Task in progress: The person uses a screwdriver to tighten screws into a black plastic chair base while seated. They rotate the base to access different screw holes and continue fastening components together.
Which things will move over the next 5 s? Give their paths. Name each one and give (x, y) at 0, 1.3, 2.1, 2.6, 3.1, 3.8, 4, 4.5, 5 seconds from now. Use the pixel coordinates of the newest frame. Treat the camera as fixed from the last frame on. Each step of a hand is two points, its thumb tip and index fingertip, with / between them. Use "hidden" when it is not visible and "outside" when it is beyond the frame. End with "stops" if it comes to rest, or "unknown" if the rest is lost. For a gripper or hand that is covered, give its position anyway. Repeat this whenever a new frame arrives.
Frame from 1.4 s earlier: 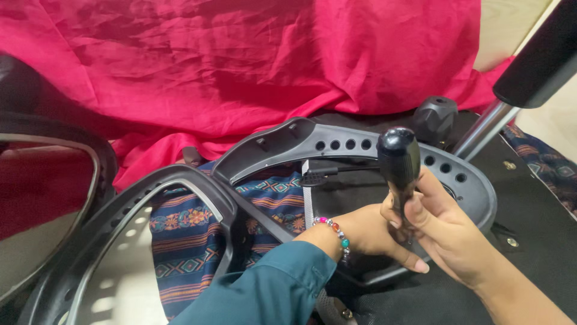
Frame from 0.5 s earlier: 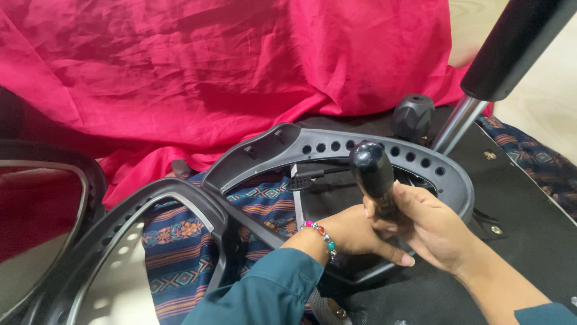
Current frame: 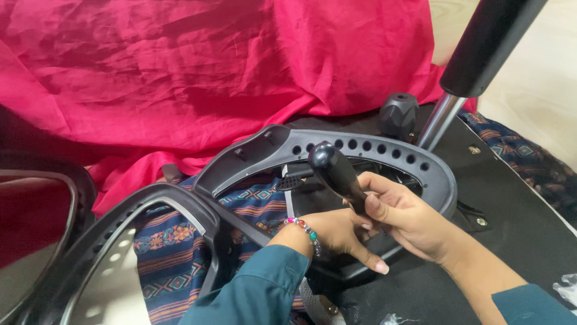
black-handled screwdriver: (345, 183) (365, 170) (351, 180) (365, 181) (356, 182) (361, 169) (369, 166) (370, 165) (360, 169)
left hand: (380, 270)/(361, 249) (377, 271)/(376, 238) (374, 271)/(378, 233) (375, 270)/(357, 251) (375, 271)/(365, 247) stops
right hand: (370, 197)/(351, 200) (384, 175)/(358, 194) (379, 191)/(352, 201) (388, 176)/(352, 201) (381, 189)/(352, 204) (388, 176)/(360, 192) (387, 166)/(358, 192) (395, 165)/(362, 191) (386, 180)/(360, 184)

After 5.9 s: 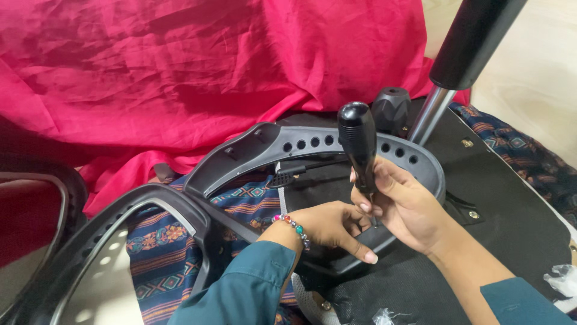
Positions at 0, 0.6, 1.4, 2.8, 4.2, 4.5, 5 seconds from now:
black-handled screwdriver: (362, 155) (361, 150) (375, 152) (366, 152) (407, 157) (397, 165) (462, 145)
left hand: (369, 261)/(365, 236) (374, 249)/(370, 229) (356, 217)/(357, 217) (374, 244)/(367, 234) (377, 253)/(368, 231) (377, 254)/(351, 239) (380, 238)/(376, 234)
right hand: (384, 166)/(356, 176) (380, 171)/(355, 179) (405, 158)/(360, 184) (384, 164)/(359, 173) (380, 194)/(370, 160) (385, 203)/(372, 177) (421, 163)/(433, 147)

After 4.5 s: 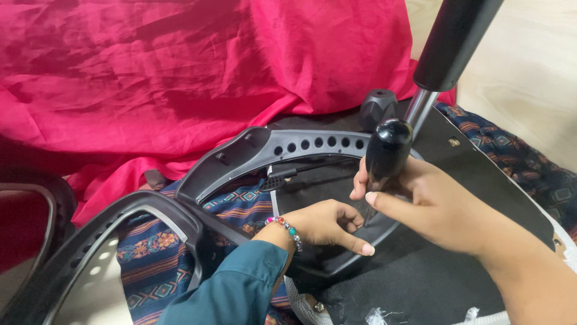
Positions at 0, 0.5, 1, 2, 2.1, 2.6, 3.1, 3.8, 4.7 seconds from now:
black-handled screwdriver: (384, 164) (446, 144) (451, 154) (449, 161) (443, 163) (432, 166) (422, 173) (364, 196) (359, 177)
left hand: (368, 254)/(343, 240) (371, 238)/(367, 234) (375, 225)/(365, 234) (366, 242)/(368, 233) (367, 242)/(370, 233) (368, 242)/(369, 233) (370, 242)/(370, 233) (368, 242)/(368, 223) (368, 243)/(366, 232)
right hand: (374, 202)/(361, 177) (408, 162)/(418, 146) (418, 178)/(436, 130) (420, 189)/(434, 155) (416, 193)/(428, 158) (409, 196)/(416, 168) (399, 203)/(406, 175) (354, 222)/(362, 194) (365, 202)/(352, 155)

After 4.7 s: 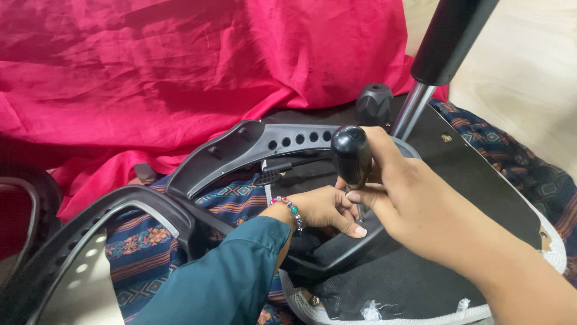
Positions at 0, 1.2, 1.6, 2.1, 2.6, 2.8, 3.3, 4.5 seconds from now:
black-handled screwdriver: (352, 165) (353, 173) (353, 175) (370, 171) (372, 170) (386, 174) (399, 172) (358, 180)
right hand: (358, 190)/(346, 144) (351, 178)/(328, 151) (347, 181)/(328, 155) (351, 188)/(361, 140) (400, 138)/(352, 162) (414, 141)/(374, 152) (364, 207)/(397, 157) (365, 194)/(338, 182)

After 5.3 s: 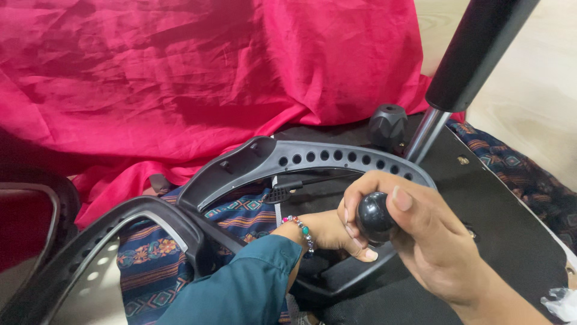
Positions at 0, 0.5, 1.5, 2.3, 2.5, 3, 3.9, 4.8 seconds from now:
black-handled screwdriver: (376, 219) (392, 192) (375, 186) (372, 189) (375, 204) (428, 174) (425, 188) (361, 194)
right hand: (404, 186)/(354, 216) (368, 207)/(382, 176) (355, 212)/(375, 181) (356, 221)/(361, 208) (362, 237)/(355, 223) (390, 214)/(389, 199) (386, 223)/(389, 213) (373, 237)/(356, 218)

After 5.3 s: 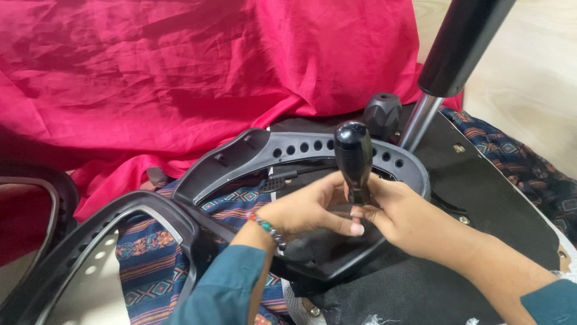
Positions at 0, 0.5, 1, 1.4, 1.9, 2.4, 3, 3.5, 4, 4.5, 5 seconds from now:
black-handled screwdriver: (355, 166) (357, 168) (353, 173) (374, 163) (376, 158) (368, 158) (359, 161) (414, 152) (394, 171) (371, 179) (391, 156)
left hand: (357, 233)/(369, 190) (369, 200)/(379, 165) (377, 205)/(358, 176) (401, 192)/(366, 177) (356, 238)/(354, 215) (372, 262)/(357, 230) (372, 262)/(356, 233) (370, 262)/(357, 227) (368, 261)/(352, 235) (369, 263)/(363, 226) (373, 262)/(359, 235)
right hand: (355, 211)/(346, 192) (366, 221)/(352, 212) (361, 220)/(348, 186) (364, 206)/(354, 176) (373, 195)/(358, 180) (373, 187)/(352, 182) (377, 178)/(351, 181) (382, 196)/(386, 176) (371, 209)/(377, 188) (348, 201)/(358, 198) (373, 190)/(404, 144)

